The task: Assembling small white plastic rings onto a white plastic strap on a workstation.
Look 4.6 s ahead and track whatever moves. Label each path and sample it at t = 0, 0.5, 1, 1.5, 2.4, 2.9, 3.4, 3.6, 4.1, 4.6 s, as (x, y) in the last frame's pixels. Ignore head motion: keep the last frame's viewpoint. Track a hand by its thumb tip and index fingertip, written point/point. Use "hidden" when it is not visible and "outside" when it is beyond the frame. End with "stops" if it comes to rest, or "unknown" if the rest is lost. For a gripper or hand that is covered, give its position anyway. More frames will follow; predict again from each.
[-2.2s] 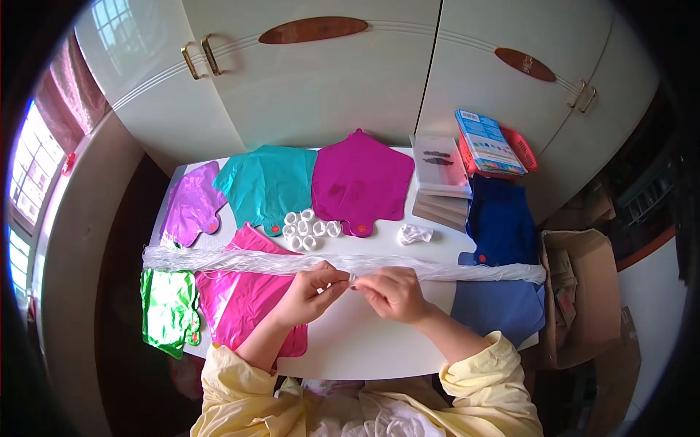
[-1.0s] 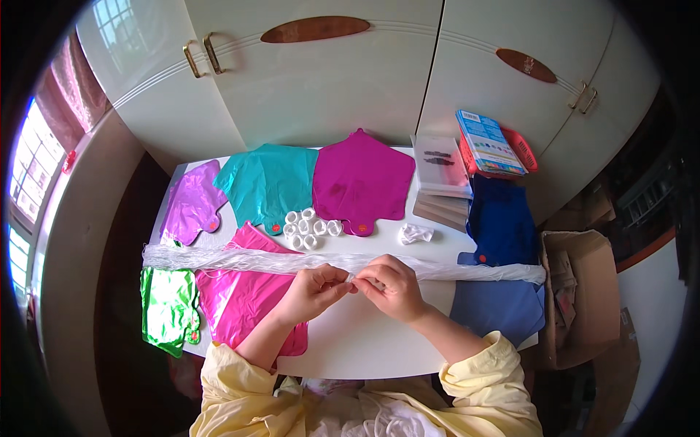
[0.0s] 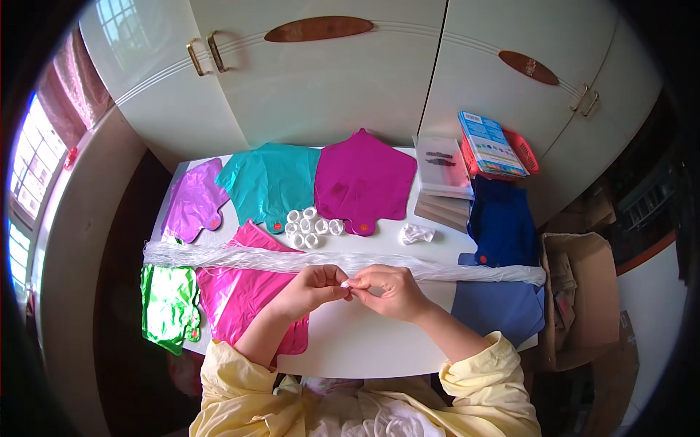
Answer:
small white string coil: (346, 285) (348, 282) (342, 267) (334, 238) (327, 240) stops
left hand: (346, 291)/(350, 286) (348, 287)/(346, 277) (342, 271)/(334, 257) (302, 234)/(298, 233) (303, 239)/(302, 233) (303, 241)/(303, 234) (308, 253)/(311, 244) (310, 255)/(314, 249) (311, 259)/(310, 256) (321, 268)/(321, 265)
right hand: (357, 290)/(350, 283) (356, 286)/(354, 278) (355, 269)/(356, 267) (339, 232)/(342, 232) (338, 229)/(334, 228) (344, 243)/(333, 238) (336, 261)/(335, 259) (349, 265)/(347, 263) stops

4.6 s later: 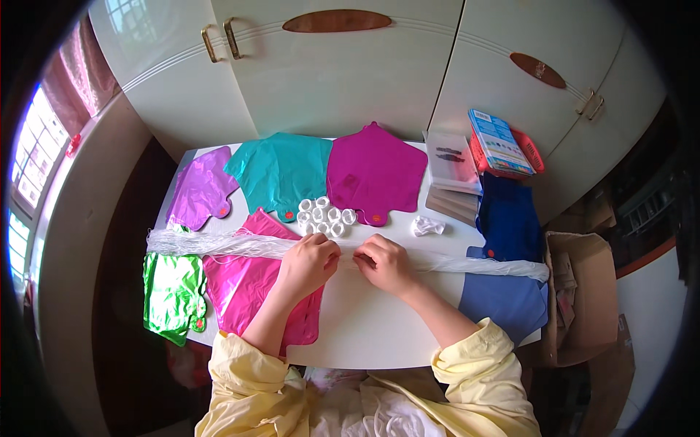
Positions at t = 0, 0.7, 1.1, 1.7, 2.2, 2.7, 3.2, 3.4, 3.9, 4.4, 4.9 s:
white string, wound into a small coil: hidden hidden hidden (353, 256) (363, 245) (370, 244) (350, 243) (354, 255) (347, 251) (326, 234) (330, 237)
left hand: (333, 258)/(334, 255) (341, 261)/(340, 253) (339, 258)/(338, 254) (343, 260)/(346, 251) (340, 251)/(339, 249) (347, 252)/(344, 250) (344, 254)/(348, 254) (348, 256)/(353, 258) (315, 246)/(322, 248) (238, 215)/(246, 193) (219, 213)/(233, 192)
right hand: (358, 258)/(362, 254) (359, 255)/(362, 252) (361, 255)/(362, 252) (360, 256)/(363, 254) (377, 238)/(379, 242) (419, 214)/(408, 224) (371, 244)/(366, 235) (355, 279)/(344, 252) (358, 262)/(358, 259) (360, 255)/(362, 255) (391, 239)/(391, 255)

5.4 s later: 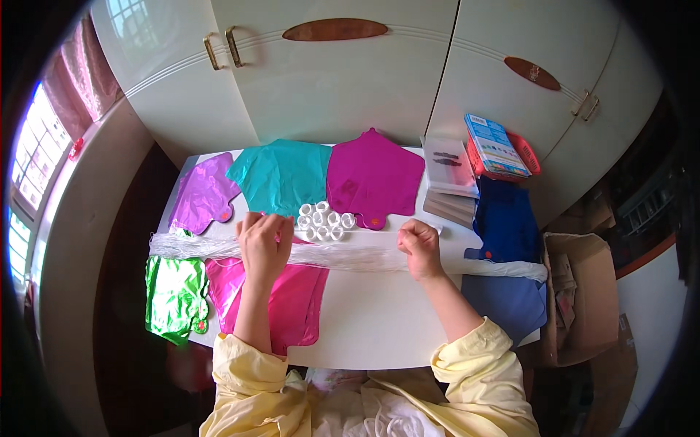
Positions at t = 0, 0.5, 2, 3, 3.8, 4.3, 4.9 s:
white string, wound into a small coil: (345, 233) (334, 241) (342, 235) (327, 229) (339, 261) (339, 253) (324, 257)
left hand: (289, 218)/(286, 226) (305, 226)/(294, 192) (331, 241)/(333, 217) (311, 230)/(327, 222) (333, 254)/(345, 252) (331, 247)/(346, 242) (309, 236)/(319, 257)
right hand: (399, 230)/(400, 242) (371, 260)/(371, 266) (360, 256)/(360, 258) (357, 262)/(359, 261) stops

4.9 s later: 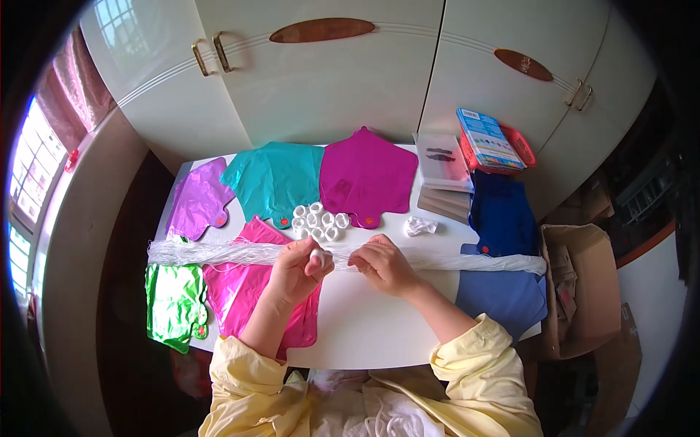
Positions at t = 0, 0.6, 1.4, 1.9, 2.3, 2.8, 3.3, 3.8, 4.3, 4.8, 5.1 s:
white string, wound into a small coil: (319, 258) (336, 249) (354, 259) (348, 263) (340, 233) (340, 232) (353, 258) (353, 261) (347, 253) (348, 252) (346, 242)
left hand: (303, 238)/(313, 258) (325, 251)/(340, 246) (342, 262)/(353, 254) (345, 260)/(348, 263) (329, 242)/(344, 237) (337, 247)/(343, 240) (344, 263)/(351, 258) (343, 265)/(355, 263) (337, 258)/(351, 257) (338, 260)/(353, 251) (340, 254)/(351, 237)

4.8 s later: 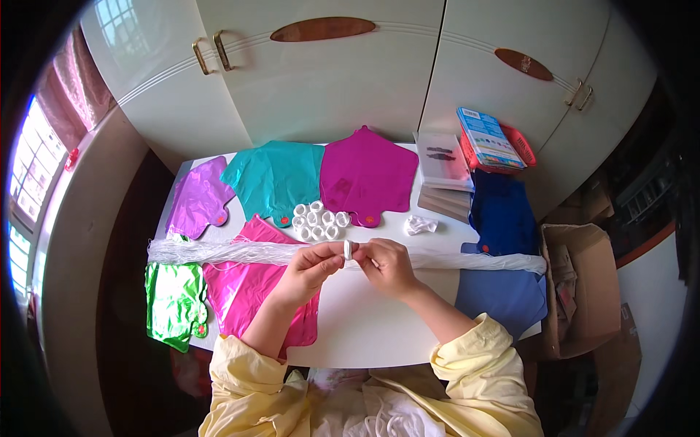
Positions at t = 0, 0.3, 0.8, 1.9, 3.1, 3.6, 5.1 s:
white string, wound into a small coil: (348, 250) (346, 240) (354, 257) (352, 257) (345, 259) (344, 259) (348, 232)
left hand: (338, 259)/(353, 249) (340, 253)/(351, 236) (352, 266)/(358, 257) (351, 261)/(356, 256) (344, 266)/(349, 260) (343, 266)/(345, 258) (340, 251)/(339, 229)
right hand: (356, 256)/(357, 253) (353, 254)/(359, 253) (356, 252)/(364, 250) (355, 255)/(360, 249) (350, 260)/(353, 252) (348, 260)/(353, 255) (355, 223)/(358, 223)

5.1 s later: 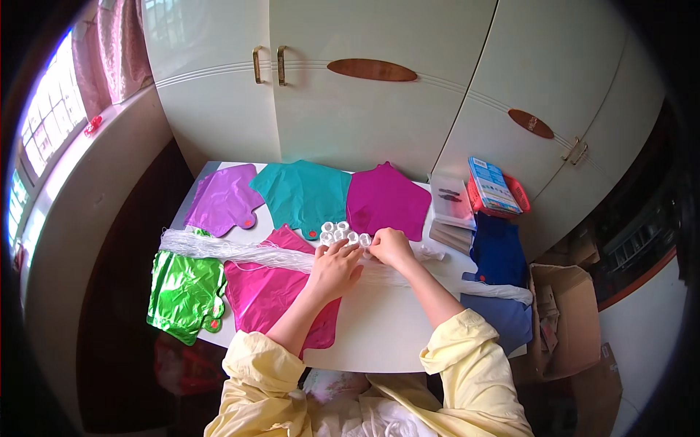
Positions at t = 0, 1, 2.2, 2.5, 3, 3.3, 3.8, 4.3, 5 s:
thin white string strand: hidden hidden hidden hidden hidden (374, 268) (378, 265) (394, 257) (374, 265)
left hand: (359, 268)/(361, 248) (354, 262)/(356, 254) (358, 273)/(357, 271) (357, 274)/(357, 270) (361, 274)/(360, 271) (365, 271)/(366, 267) (363, 273)/(359, 273) (367, 276)/(363, 274) (365, 262)/(371, 267)
right hand: (372, 246)/(375, 246) (382, 244)/(379, 240) (376, 274)/(376, 271) (378, 274)/(379, 272) (379, 270)/(382, 268) (380, 269)/(384, 266) (388, 264)/(389, 263) (431, 239)/(424, 246) (383, 266)/(375, 266)

